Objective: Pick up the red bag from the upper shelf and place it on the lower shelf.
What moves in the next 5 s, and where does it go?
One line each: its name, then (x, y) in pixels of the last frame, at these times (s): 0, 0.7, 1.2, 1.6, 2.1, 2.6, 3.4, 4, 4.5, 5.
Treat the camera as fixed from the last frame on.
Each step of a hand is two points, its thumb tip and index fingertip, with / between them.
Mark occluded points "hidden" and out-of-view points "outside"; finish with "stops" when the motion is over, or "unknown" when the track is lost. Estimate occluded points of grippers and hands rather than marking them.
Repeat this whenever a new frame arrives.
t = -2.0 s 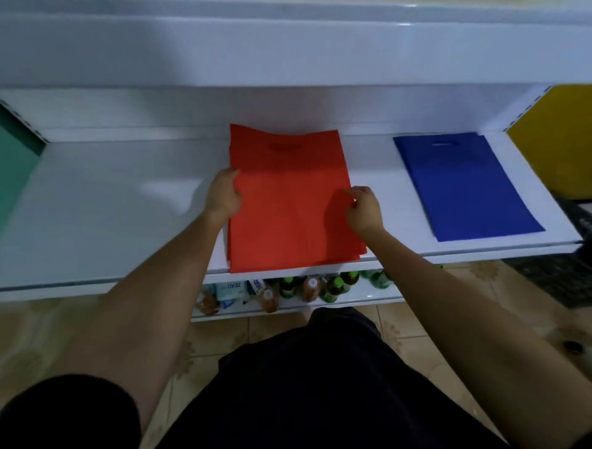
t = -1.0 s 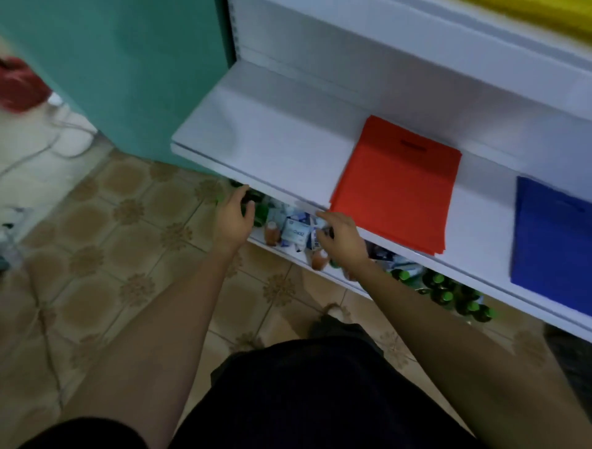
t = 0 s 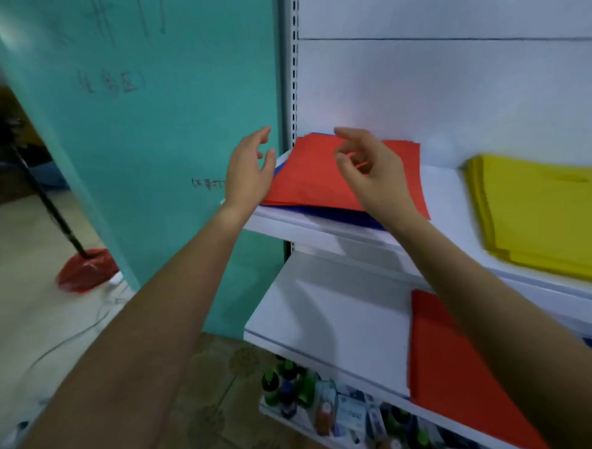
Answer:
red bag: (338, 178) (350, 181) (356, 182) (359, 180) (385, 221) (483, 403) (489, 438) (469, 363) (465, 366) (465, 366)
left hand: (270, 150)/(268, 128) (312, 159)/(306, 146) (317, 158)/(310, 143) (314, 158)/(315, 145) (336, 157)/(353, 144) (429, 329)/(460, 296) (427, 383)/(436, 362) (425, 337)/(421, 320) (445, 388)/(440, 362) (357, 372)/(350, 343)
right hand: (341, 157)/(334, 133) (394, 172)/(406, 159) (403, 178)/(414, 159) (410, 171)/(406, 161) (465, 238)/(472, 210) outside outside (535, 405)/(522, 387) outside/(551, 447) outside/(420, 432)

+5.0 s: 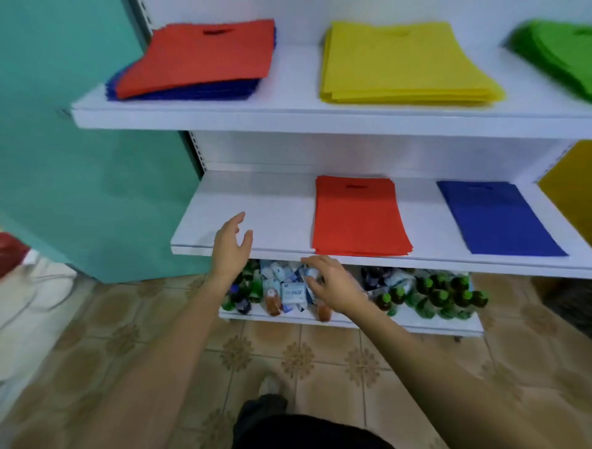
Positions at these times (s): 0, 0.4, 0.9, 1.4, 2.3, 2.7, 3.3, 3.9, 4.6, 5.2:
red bag: (205, 57) (205, 57) (205, 57) (257, 102) (260, 94) (255, 93) (303, 141) (388, 300) (361, 226) (354, 216)
left hand: (249, 230)/(242, 212) (134, 121)/(128, 100) (145, 27)/(142, 11) (170, 46)/(158, 30) (176, 49)/(162, 32) (176, 49)/(165, 31) (227, 68)/(230, 31) (352, 254)/(362, 237) (321, 206)/(325, 193) (320, 204)/(319, 194)
right hand: (306, 274)/(302, 255) (196, 170)/(190, 144) (228, 3)/outside (245, 57)/(259, 48) (255, 58)/(262, 45) (254, 54)/(261, 39) (320, 143)/(327, 113) (430, 337)/(433, 324) (407, 244)/(405, 227) (394, 230)/(394, 219)

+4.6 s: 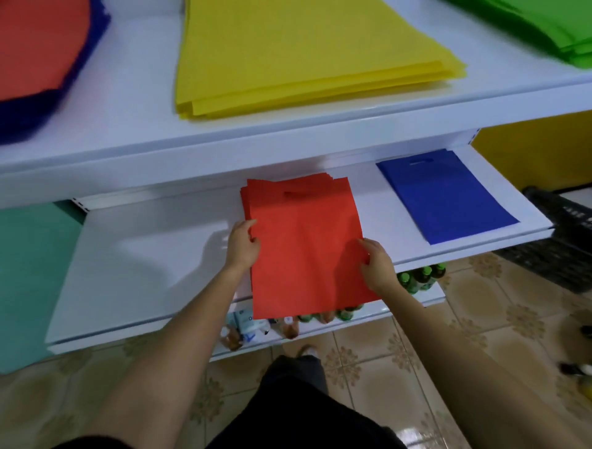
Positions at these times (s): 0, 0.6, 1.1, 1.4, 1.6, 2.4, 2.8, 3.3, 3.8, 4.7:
red bag: (307, 245) (296, 232) (288, 242) stops
red bag: (32, 46) (32, 46) (32, 46) (32, 46) (32, 46) (32, 46) (79, 102) (80, 103) (65, 98) (181, 278)
left hand: (251, 238)/(253, 218) (252, 230)/(248, 216) (192, 283)/(180, 256) outside outside outside outside outside outside (17, 171)/(25, 112)
right hand: (366, 264)/(359, 241) (346, 243)/(344, 227) (284, 298)/(269, 264) (100, 325)/(77, 281) outside outside (30, 42)/(73, 28) (40, 47)/(64, 28) (43, 43)/(55, 25) (246, 365)/(258, 315)

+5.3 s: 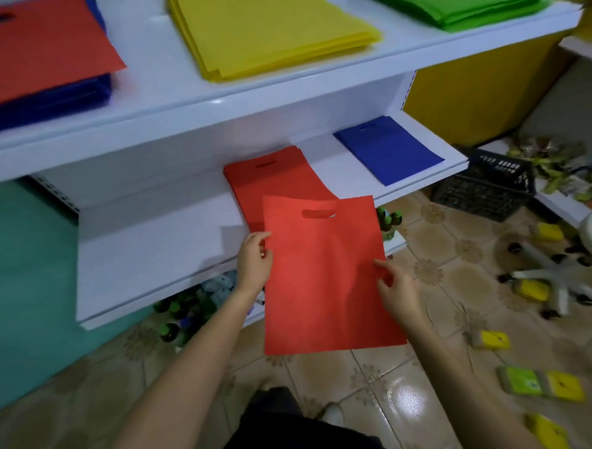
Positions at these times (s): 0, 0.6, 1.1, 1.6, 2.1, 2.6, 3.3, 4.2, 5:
red bag: (326, 273) (298, 207) (282, 191) stops
red bag: (46, 46) (46, 46) (46, 46) (46, 46) (46, 46) (46, 46) (46, 46) (86, 90) (254, 145)
left hand: (266, 249)/(270, 233) (245, 210)/(247, 194) (243, 205)/(234, 203) (247, 199)/(232, 191) (201, 267)/(182, 263) outside outside outside (125, 88)/(132, 37)
right hand: (381, 280)/(373, 259) (349, 206)/(339, 196) (331, 184)/(319, 172) (318, 186)/(307, 177) (255, 251)/(243, 241) outside (27, 4)/outside (85, 24)/(66, 15) (296, 175)/(312, 141)

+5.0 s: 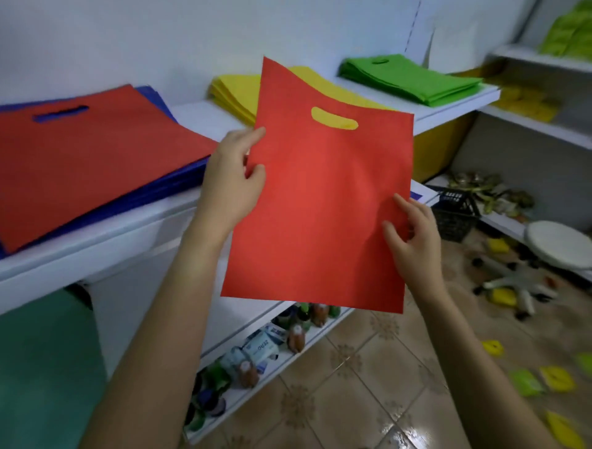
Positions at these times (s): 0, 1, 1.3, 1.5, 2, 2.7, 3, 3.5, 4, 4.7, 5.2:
red bag: (324, 199) (382, 283) (346, 256) (327, 244) (303, 239) (304, 244) stops
red bag: (83, 157) (83, 157) (83, 157) (83, 157) (83, 157) (83, 157) (83, 157) (83, 157) (83, 157) (108, 154) (101, 152)
left hand: (255, 163)/(262, 126) (336, 282)/(336, 262) (303, 266)/(298, 247) (288, 261)/(281, 245) (278, 252)/(265, 243) (276, 314)/(257, 316) (197, 400)/(166, 402) outside (20, 156)/outside (32, 158)/outside outside
right hand: (384, 219)/(393, 192) (423, 282)/(412, 265) (386, 252)/(376, 241) (366, 234)/(353, 226) (339, 230)/(327, 226) (311, 286)/(295, 283) (264, 345)/(239, 338) (128, 218)/(87, 192) (151, 127)/(148, 108) (176, 133)/(168, 109) (179, 119)/(171, 97)

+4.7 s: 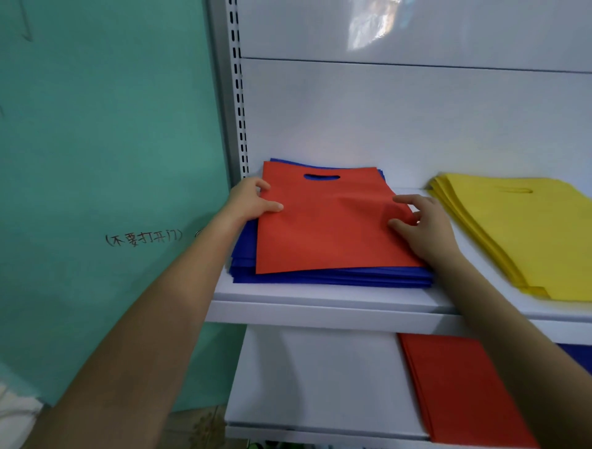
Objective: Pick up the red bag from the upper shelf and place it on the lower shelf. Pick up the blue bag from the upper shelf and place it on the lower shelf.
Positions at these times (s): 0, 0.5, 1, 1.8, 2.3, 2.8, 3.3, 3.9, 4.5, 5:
red bag: (328, 219) (328, 219) (415, 286) outside outside (479, 384) (473, 375) (471, 365) stops
left hand: (284, 208)/(269, 189) (273, 181)/(274, 171) (366, 211)/(374, 187) outside (463, 437)/(467, 405) (422, 377)/(418, 353) (423, 367)/(416, 344) (398, 392)/(382, 373) (247, 292)/(234, 264) (276, 190)/(268, 175)
right hand: (390, 221)/(393, 199) (402, 213)/(405, 194) (509, 355)/(506, 321) outside outside (555, 425)/(534, 397) (541, 405)/(523, 386) (489, 435)/(464, 416) (361, 371)/(331, 331) (381, 193)/(380, 185)

